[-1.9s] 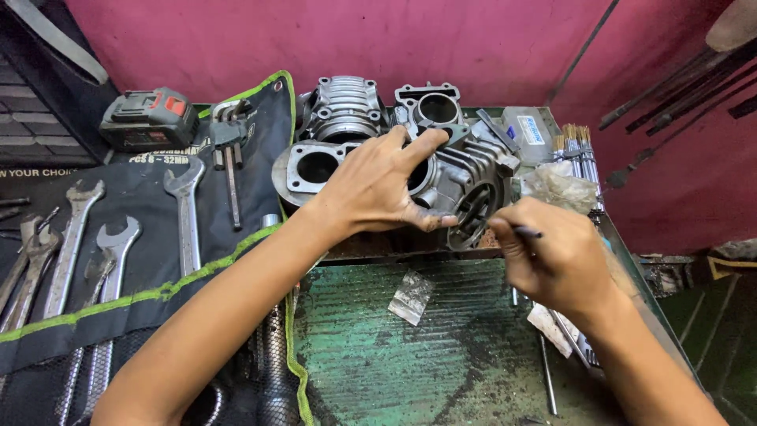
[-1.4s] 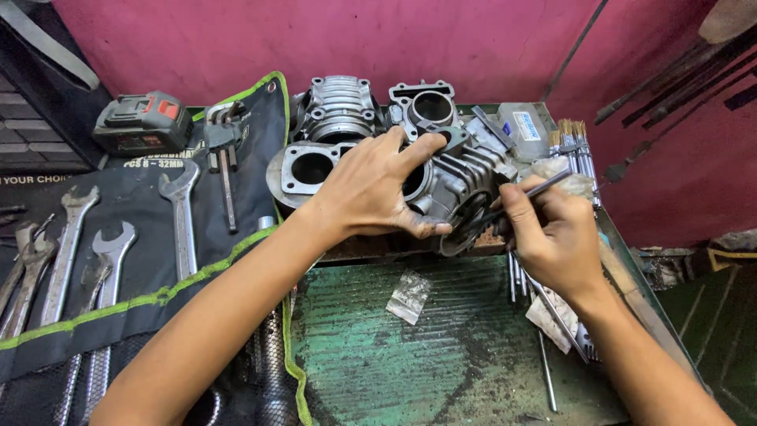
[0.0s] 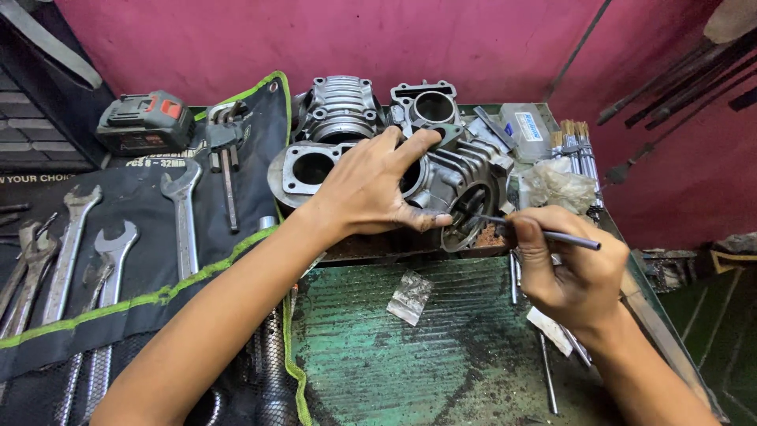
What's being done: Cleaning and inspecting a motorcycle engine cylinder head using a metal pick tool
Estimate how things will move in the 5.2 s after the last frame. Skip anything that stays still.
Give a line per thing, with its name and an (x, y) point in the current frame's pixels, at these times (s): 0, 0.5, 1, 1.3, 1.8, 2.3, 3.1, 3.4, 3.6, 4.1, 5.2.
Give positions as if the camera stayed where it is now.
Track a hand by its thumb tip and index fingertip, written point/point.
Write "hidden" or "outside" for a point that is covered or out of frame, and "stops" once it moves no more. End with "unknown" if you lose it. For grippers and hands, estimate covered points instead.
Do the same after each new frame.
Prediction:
gray finned cylinder head: (451, 185) (451, 186) (451, 185) (449, 185) (469, 220) (459, 198) (453, 181) (456, 183) stops
thin silver pick tool: (535, 232) (538, 221) (533, 217) (537, 222) (660, 229) (644, 253) (539, 251) (515, 237) (503, 243) (509, 243) (506, 249)
left hand: (447, 227)/(436, 138) (447, 227)/(435, 140) (446, 232)/(438, 138) (447, 232)/(437, 137) (444, 301)/(473, 170) (396, 227)/(462, 147) (416, 238)/(454, 132) (445, 227)/(460, 135) (443, 225)/(460, 135) (445, 220)/(461, 135) (434, 200)/(451, 137)
right hand: (525, 222)/(515, 225) (536, 209)/(530, 222) (517, 203)/(511, 211) (522, 207)/(513, 217) (701, 217)/(664, 221) (675, 246)/(643, 241) (529, 248)/(518, 243) (507, 237)/(497, 228) (490, 244)/(485, 242) (499, 245)/(493, 243) (496, 251)/(481, 244)

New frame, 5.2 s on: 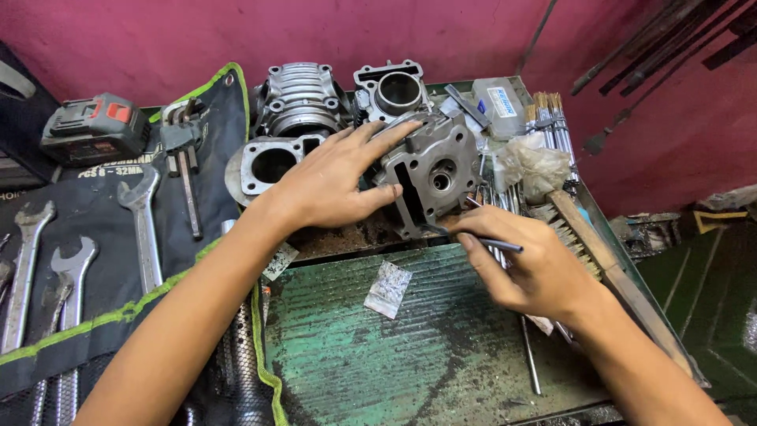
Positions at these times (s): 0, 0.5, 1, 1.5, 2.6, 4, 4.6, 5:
thin silver pick tool: (475, 238) (454, 235) (479, 228) (494, 214) (490, 217) (536, 178) (544, 160) (561, 158)
right hand: (465, 240)/(450, 234) (444, 236)/(433, 229) (462, 230)/(452, 231) (478, 211)/(470, 214) (471, 214)/(459, 236) (532, 167)/(523, 188) (546, 140)/(538, 163) (565, 136)/(553, 160)

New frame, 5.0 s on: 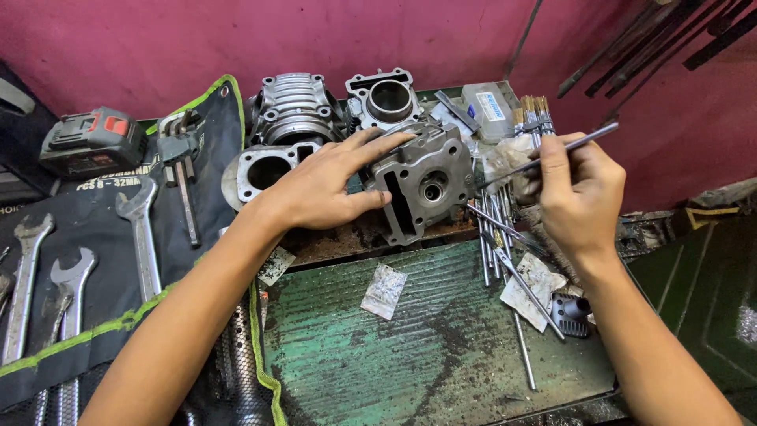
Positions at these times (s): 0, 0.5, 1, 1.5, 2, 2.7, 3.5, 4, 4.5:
thin silver pick tool: (544, 159) (540, 160) (549, 160) (535, 171) (507, 182) (541, 148) (553, 140) (517, 162) (546, 157)
left hand: (388, 198)/(410, 132) (386, 196)/(408, 129) (398, 203)/(405, 129) (406, 206)/(404, 128) (405, 205)/(404, 129) (397, 204)/(406, 130) (406, 203)/(405, 131) stops
right hand: (547, 138)/(538, 161) (540, 145)/(530, 158) (548, 143)/(523, 157) (527, 157)/(514, 167) (499, 176)/(488, 175) (547, 148)/(533, 138) (545, 130)/(533, 125) (497, 155)/(489, 149) (541, 147)/(527, 139)

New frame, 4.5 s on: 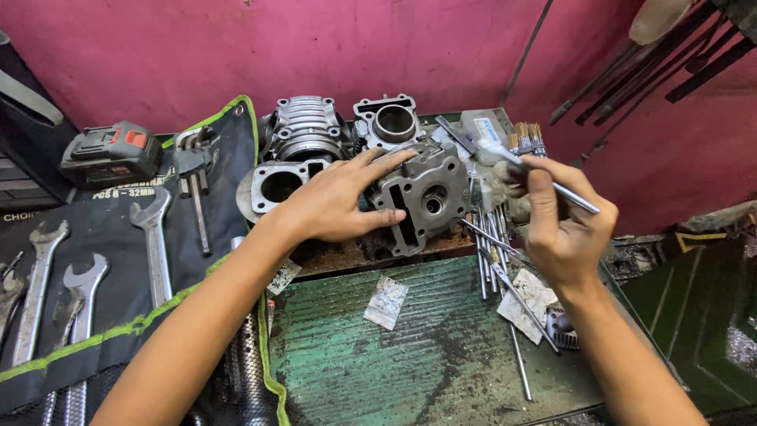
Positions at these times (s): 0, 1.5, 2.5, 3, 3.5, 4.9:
gray finned cylinder head: (419, 195) (415, 201) (407, 184) (404, 184) (400, 187) (401, 190)
thin silver pick tool: (539, 178) (520, 231) (517, 236) (508, 238) (467, 263) (426, 277)
left hand: (410, 215)/(412, 150) (376, 268)/(426, 169) (393, 245)/(395, 129) (384, 244)/(400, 131) (374, 254)/(389, 129) (378, 257)/(387, 131)
right hand: (534, 168)/(522, 160) (516, 229)/(505, 222) (520, 235)/(497, 236) (514, 236)/(486, 235) (474, 275)/(453, 262) (433, 290)/(414, 268)

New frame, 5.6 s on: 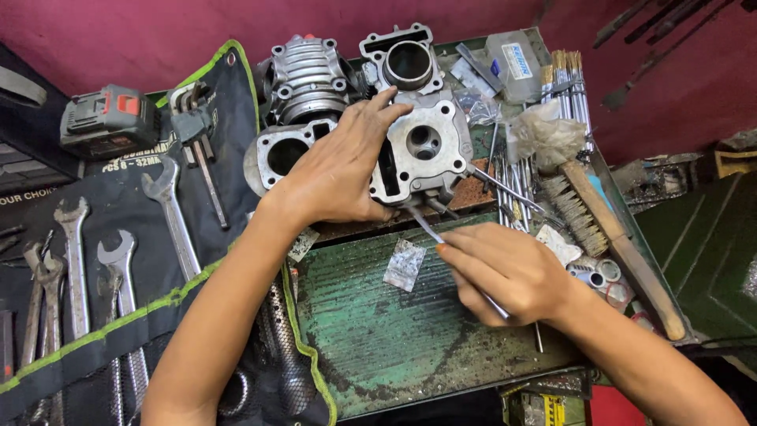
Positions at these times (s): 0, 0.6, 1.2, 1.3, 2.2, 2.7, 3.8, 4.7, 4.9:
thin silver pick tool: (455, 259) (474, 257) (528, 244) (529, 249) (472, 223) (503, 209) (514, 219) (493, 229) (504, 241)
left hand: (391, 221)/(408, 109) (383, 225)/(411, 145) (408, 226)/(395, 170) (409, 221)/(394, 168) (422, 211)/(407, 121) (417, 211)/(404, 118) (419, 213)/(409, 123) (425, 204)/(408, 121) (422, 199)/(404, 117)
right hand: (458, 274)/(444, 252) (476, 270)/(461, 247) (525, 264)/(511, 237) (529, 270)/(512, 240) (468, 228)/(455, 212) (499, 205)/(486, 198) (509, 227)/(485, 209) (495, 240)/(482, 224) (504, 253)/(487, 232)

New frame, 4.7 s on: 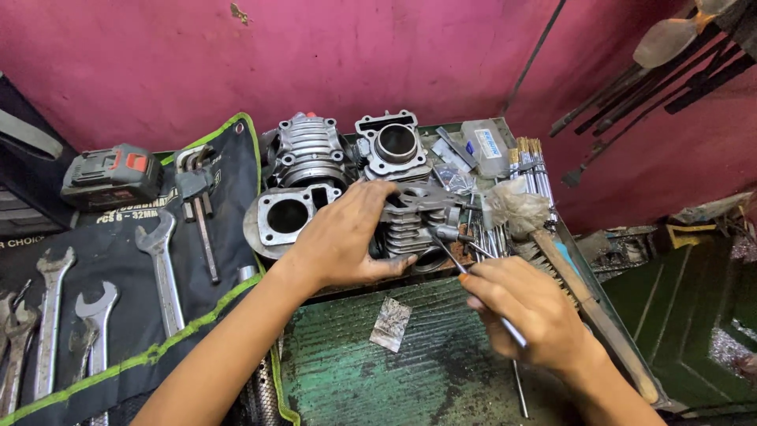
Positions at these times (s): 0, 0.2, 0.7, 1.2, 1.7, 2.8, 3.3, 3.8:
thin silver pick tool: (475, 288) (486, 298) (492, 282) (499, 264) (492, 280) (481, 286) (496, 297) (483, 305)
left hand: (414, 263)/(399, 190) (411, 258)/(395, 187) (411, 255)/(397, 179) (415, 257)/(407, 191) (412, 256)/(406, 191) (407, 262)/(406, 200) (401, 259)/(399, 200) (402, 276)/(405, 197)
right hand: (478, 298)/(465, 283) (487, 310)/(470, 290) (487, 299)/(486, 278) (492, 270)/(493, 258) (483, 286)/(482, 275) (470, 294)/(470, 285) (483, 301)/(479, 293) (476, 312)/(475, 297)

